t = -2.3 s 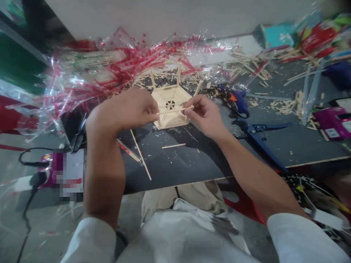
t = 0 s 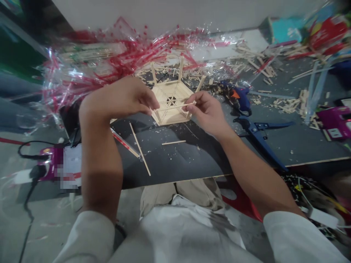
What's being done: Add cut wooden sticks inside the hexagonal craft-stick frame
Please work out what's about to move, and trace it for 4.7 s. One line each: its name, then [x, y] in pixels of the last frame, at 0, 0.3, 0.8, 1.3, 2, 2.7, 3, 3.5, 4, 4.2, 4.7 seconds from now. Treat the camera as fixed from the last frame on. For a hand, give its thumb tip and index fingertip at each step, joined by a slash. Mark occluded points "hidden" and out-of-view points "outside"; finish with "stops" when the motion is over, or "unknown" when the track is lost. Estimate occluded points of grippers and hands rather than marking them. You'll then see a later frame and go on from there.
thin wooden stick: [173, 107] [173, 107] [173, 108] [184, 106] [179, 129] [188, 133] [183, 134] [184, 133] [183, 132] [183, 132] [180, 128]
blue cutting shears: [254, 131] [254, 131] [254, 131] [254, 131] [260, 136] [203, 143] [196, 142] [197, 142] [196, 140] [195, 139] [236, 133]
left hand: [154, 108]/[154, 109] [153, 95]/[151, 99] [171, 98]/[173, 102] [181, 110]/[177, 113] [174, 134]/[173, 136] [183, 137]/[183, 140] [177, 136]/[177, 140] [176, 139]/[180, 139] [175, 139]/[179, 137] [175, 138]/[180, 137] [174, 135]/[179, 130]
right hand: [185, 106]/[187, 105] [185, 106]/[186, 105] [185, 106]/[187, 105] [185, 105]/[186, 105] [251, 148]/[266, 121] [206, 156]/[207, 159] [199, 157]/[194, 154] [198, 160]/[194, 146] [198, 152]/[196, 155] [198, 148]/[200, 157] [232, 142]/[242, 146]

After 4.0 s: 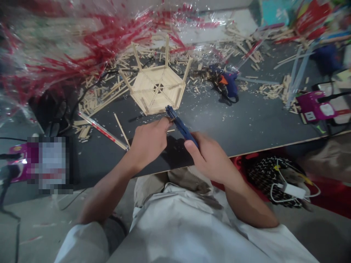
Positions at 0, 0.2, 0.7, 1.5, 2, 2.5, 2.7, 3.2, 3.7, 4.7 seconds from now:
thin wooden stick: [171, 121] [170, 121] [166, 116] [165, 91] [165, 93] [157, 94] [157, 95] [159, 95] [159, 94] [164, 92]
blue cutting shears: [183, 128] [182, 127] [223, 120] [243, 120] stops
left hand: [162, 128]/[167, 127] [162, 128]/[168, 127] [160, 124]/[166, 119] [167, 94]/[164, 100] [168, 95]/[165, 99] [146, 83]/[144, 92] [147, 106]/[143, 103] [141, 103]/[141, 104] [144, 104]/[141, 104] [160, 96]/[157, 99]
right hand: [185, 140]/[185, 143] [186, 136]/[188, 146] [219, 129]/[228, 133] [208, 107]/[206, 98] [170, 91]/[171, 92] [171, 89]/[174, 92] [171, 89]/[174, 92] [172, 89]/[174, 85] [173, 92]/[177, 84] [185, 85]/[188, 77]

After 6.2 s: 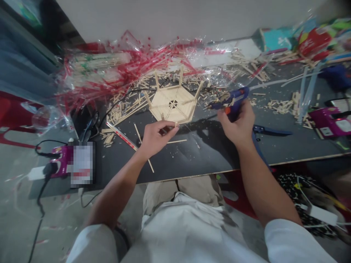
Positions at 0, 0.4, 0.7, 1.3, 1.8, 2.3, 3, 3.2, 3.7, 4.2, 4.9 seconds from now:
thin wooden stick: [177, 125] [178, 127] [178, 127] [179, 127] [179, 129] [179, 129] [173, 120] [173, 120] [174, 121] [175, 124] [179, 134]
blue hot glue gun: [234, 100] [223, 104] [220, 105] [220, 105] [221, 106] [224, 105] [223, 107] [221, 107] [221, 107] [240, 97] [226, 105]
left hand: [177, 128]/[177, 128] [178, 130]/[178, 129] [178, 130]/[179, 129] [178, 131]/[179, 129] [180, 132]/[181, 130] [180, 130]/[182, 130] [171, 118]/[167, 121] [170, 117]/[168, 121] [171, 118]/[169, 121] [180, 126]/[177, 127] [187, 138]/[187, 136]
right hand: [219, 111]/[226, 106] [211, 116]/[220, 115] [209, 117]/[218, 116] [210, 117]/[216, 116] [209, 118]/[218, 116] [210, 118]/[218, 111] [209, 119]/[215, 114] [207, 119]/[214, 115] [209, 119]/[214, 114] [217, 111]/[226, 104] [212, 110]/[213, 106]

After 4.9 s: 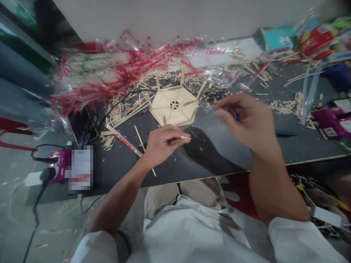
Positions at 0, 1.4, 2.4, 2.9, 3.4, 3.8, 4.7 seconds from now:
thin wooden stick: [182, 137] [170, 127] [172, 113] [172, 114] [176, 112] [178, 111] [183, 110]
left hand: [190, 141]/[190, 139] [178, 127]/[170, 131] [161, 115]/[160, 113] [163, 116]/[162, 114] [176, 121]/[172, 113] [175, 114]/[172, 112] [173, 116]/[172, 111]
right hand: [217, 112]/[217, 107] [192, 112]/[193, 107] [181, 112]/[177, 114] [178, 115]/[175, 116] [180, 111]/[174, 114] [181, 111]/[175, 100] [192, 110]/[191, 106]

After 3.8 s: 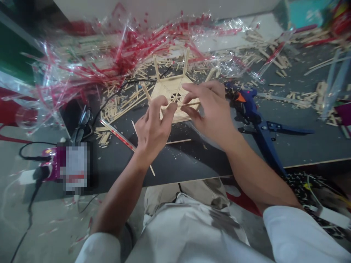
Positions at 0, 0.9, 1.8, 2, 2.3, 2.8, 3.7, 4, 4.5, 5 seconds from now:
left hand: [176, 109]/[173, 106] [174, 111]/[173, 105] [174, 108]/[174, 104] [175, 108]/[173, 104] [173, 111]/[169, 101] [168, 111]/[163, 107] [169, 111]/[164, 108] [167, 112]/[164, 109] stops
right hand: [183, 106]/[176, 92] [195, 105]/[195, 99] [198, 101]/[196, 104] [198, 102]/[194, 103] [196, 101]/[193, 104] [197, 102]/[193, 103] [195, 104]/[194, 103] [192, 107]/[195, 97] [195, 103]/[195, 101] [216, 86]/[208, 88]

